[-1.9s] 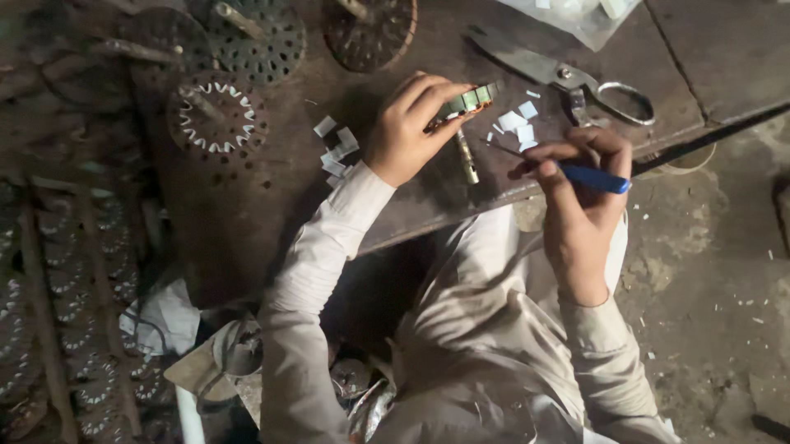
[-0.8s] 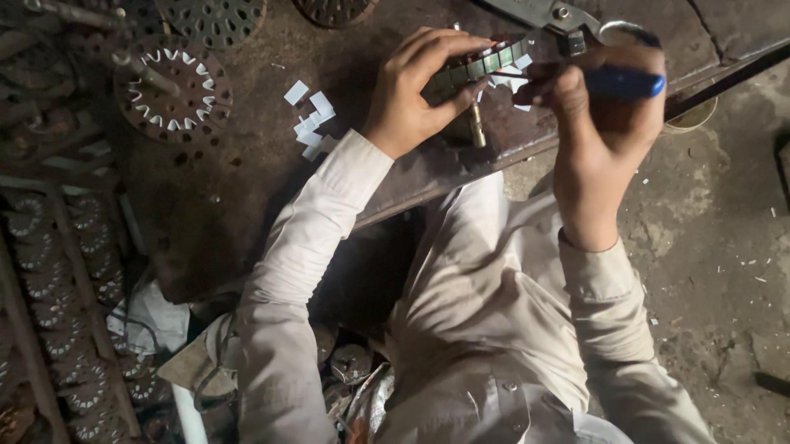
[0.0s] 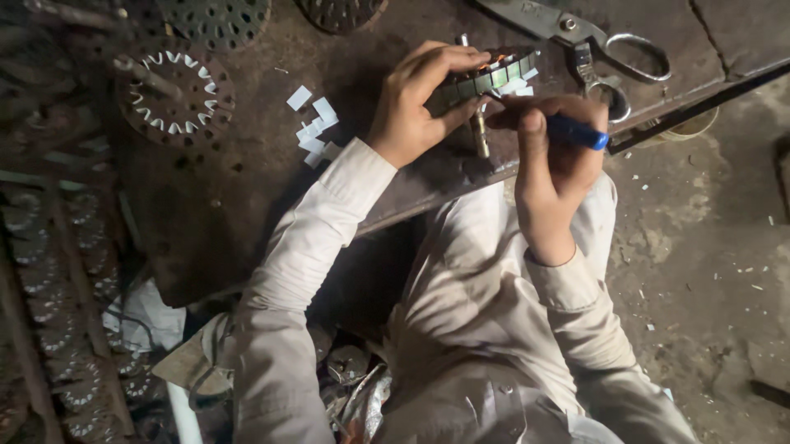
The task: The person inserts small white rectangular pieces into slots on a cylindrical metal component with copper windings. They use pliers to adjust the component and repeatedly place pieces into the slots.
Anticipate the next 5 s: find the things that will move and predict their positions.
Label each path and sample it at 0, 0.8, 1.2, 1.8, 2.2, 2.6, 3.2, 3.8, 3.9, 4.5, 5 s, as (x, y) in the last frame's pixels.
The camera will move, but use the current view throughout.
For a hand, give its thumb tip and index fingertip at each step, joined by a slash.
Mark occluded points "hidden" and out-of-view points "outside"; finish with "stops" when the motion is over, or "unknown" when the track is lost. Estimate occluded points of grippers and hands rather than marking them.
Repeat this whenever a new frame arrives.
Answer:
stator with copper windings: (474, 84) (478, 80) (486, 82) (485, 82) (482, 88) (486, 90) (483, 90) (485, 99) (484, 98) (486, 88) (482, 85)
blue-handled screwdriver: (555, 125) (455, 166) (503, 172) (582, 139) (572, 125) (588, 97) (548, 28) (543, 52) stops
small white insulation piece: hidden hidden hidden hidden hidden hidden hidden hidden hidden (545, 139) (526, 84)
left hand: (482, 101)/(477, 60) (477, 102)/(481, 55) (471, 112)/(482, 61) (484, 104)/(489, 53) (491, 115)/(486, 61) (483, 105)/(479, 72) (494, 106)/(482, 71) (494, 111)/(482, 79) (491, 112)/(482, 80) (491, 110)/(483, 68) (480, 107)/(482, 67)
right hand: (531, 123)/(544, 118) (444, 178)/(448, 139) (485, 159)/(488, 145) (565, 129)/(582, 119) (543, 116)/(579, 99) (585, 88)/(613, 73) (551, 41)/(568, 4) outside outside (554, 146)/(574, 140) (515, 109)/(529, 96)

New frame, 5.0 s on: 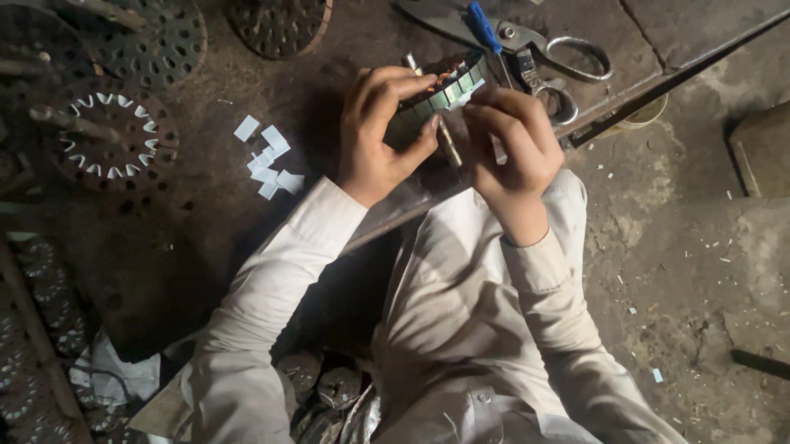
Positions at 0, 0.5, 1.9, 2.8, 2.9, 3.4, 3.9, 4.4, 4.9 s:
stator with copper windings: (431, 99) (429, 99) (427, 108) (422, 120) (422, 123) (424, 123) stops
small white insulation piece: (475, 95) (447, 113) (440, 120) (437, 120) (437, 120) (435, 120) (443, 113) hidden hidden
left hand: (432, 121)/(428, 82) (432, 123)/(429, 82) (440, 130)/(419, 84) (435, 143)/(414, 95) (433, 145)/(415, 97) (434, 153)/(417, 102) (440, 147)/(418, 98) (440, 148)/(437, 105) (435, 140)/(426, 98)
right hand: (468, 120)/(480, 108) (445, 122)/(464, 115) (434, 147)/(455, 70) (427, 155)/(454, 90) (429, 150)/(452, 90) (433, 155)/(459, 95) (441, 159)/(469, 94) (442, 146)/(473, 91) (451, 131)/(467, 83)

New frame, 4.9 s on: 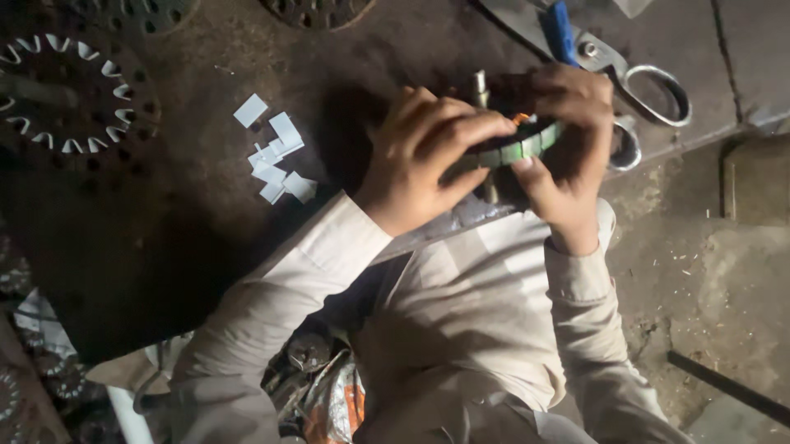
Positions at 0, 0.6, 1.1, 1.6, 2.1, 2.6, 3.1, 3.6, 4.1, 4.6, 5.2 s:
stator with copper windings: (489, 139) (512, 139) (529, 141) (522, 140) (526, 139) (521, 136) (529, 164) (509, 153) (507, 154) (512, 176) (520, 174)
small white insulation piece: hidden hidden hidden hidden hidden hidden hidden hidden hidden (592, 193) (605, 266)
left hand: (489, 161)/(502, 121) (507, 159)/(536, 135) (523, 159)/(547, 140) (521, 166)/(533, 140) (528, 160)/(537, 133) (493, 149)/(518, 126) (529, 186)/(543, 147) (524, 168)/(521, 141) (524, 165)/(536, 132) (529, 191)/(545, 147) (511, 193)/(540, 157)
right hand: (513, 156)/(546, 100) (530, 153)/(573, 89) (538, 155)/(594, 79) (579, 152)/(609, 83) (588, 147)/(631, 86) (570, 173)/(597, 152) (564, 158)/(596, 152) (575, 158)/(606, 143) (582, 158)/(611, 145) (612, 223)/(602, 192) (568, 246)/(584, 242)

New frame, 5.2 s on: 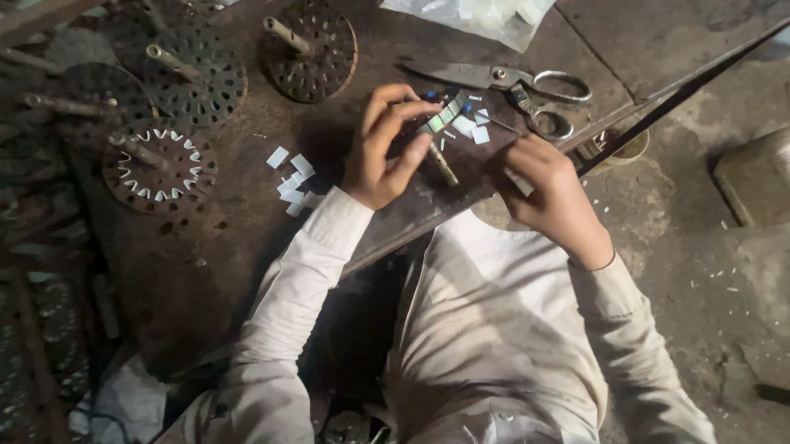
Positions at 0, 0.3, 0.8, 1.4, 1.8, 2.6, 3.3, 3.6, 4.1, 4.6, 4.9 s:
stator with copper windings: (427, 126) (397, 132) stops
small white insulation piece: (520, 183) (459, 139) (356, 65) (373, 73) (374, 79) (368, 79) (364, 72) (362, 77) (355, 68) (351, 71) (359, 68)
left hand: (425, 138)/(430, 109) (353, 94)/(373, 77) (355, 82)/(350, 68) (367, 91)/(365, 77) (361, 89)/(366, 74) (354, 86)/(356, 70) (362, 91)/(356, 76) (362, 92)/(356, 79) (349, 83)/(342, 67) (348, 88)/(336, 61) (348, 86)/(334, 58)
right hand: (492, 180)/(495, 167) (416, 104)/(418, 80) (373, 83)/(366, 55) (378, 78)/(382, 72) (381, 81)/(387, 82) (379, 80)/(376, 71) (370, 79)/(379, 79) (371, 81)/(376, 78) (370, 73)/(367, 63) (361, 86)/(369, 65) (360, 76)/(370, 73)

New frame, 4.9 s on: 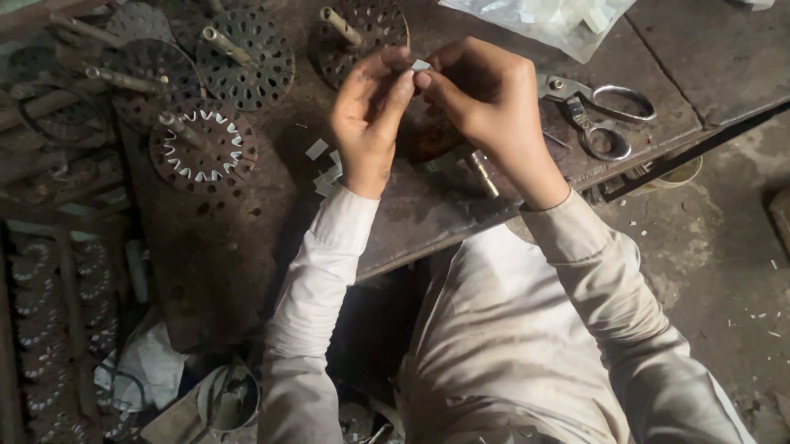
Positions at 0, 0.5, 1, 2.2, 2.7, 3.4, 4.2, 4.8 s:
stator with copper windings: (454, 144) (454, 144) (454, 144) (500, 137) (495, 133) (496, 131) (490, 132) (496, 130)
small white insulation piece: (420, 65) (427, 78) (421, 84) (530, 147) (501, 151) (494, 152) hidden hidden
left hand: (404, 83)/(394, 52) (421, 93)/(420, 81) (420, 97)/(416, 87) (479, 158)/(479, 124) (478, 157)/(480, 127) (475, 158)/(480, 128) (472, 159)/(481, 128) (471, 162)/(481, 125)
right hand: (421, 74)/(431, 72) (435, 81)/(445, 75) (437, 97)/(438, 84) (534, 162)/(544, 152) (501, 158)/(518, 160) (496, 161)/(510, 159) (488, 159)/(490, 149) (489, 156)/(491, 162)

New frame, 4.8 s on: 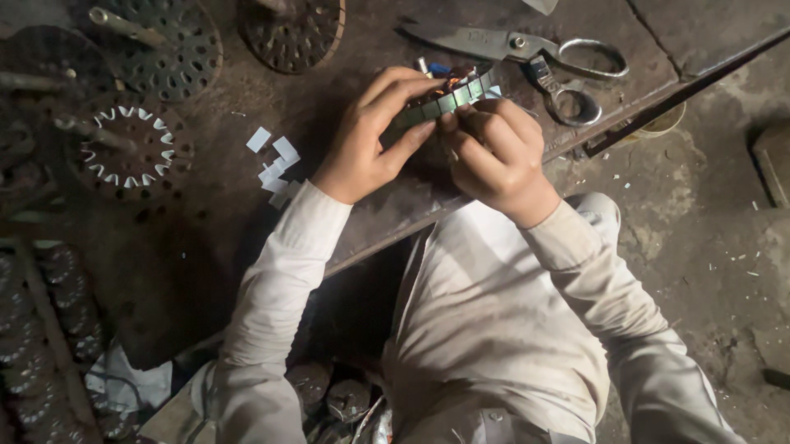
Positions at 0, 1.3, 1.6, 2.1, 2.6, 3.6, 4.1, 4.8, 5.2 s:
stator with copper windings: (441, 100) (415, 108) (414, 107) (420, 108) (431, 99) (419, 106) (419, 101) (430, 108) (436, 110)
left hand: (429, 126)/(436, 81) (443, 148)/(414, 96) (441, 150)/(413, 99) (435, 145)/(414, 95) (429, 132)/(420, 85) (443, 144)/(416, 94) (431, 136)/(413, 88) (434, 129)/(427, 96) (437, 128)/(437, 91)
right hand: (448, 119)/(450, 128) (430, 150)/(446, 93) (431, 142)/(446, 94) (447, 135)/(452, 90) (463, 125)/(469, 77) (439, 143)/(466, 87) (439, 138)/(468, 83) (454, 126)/(466, 67) (457, 121)/(481, 68)

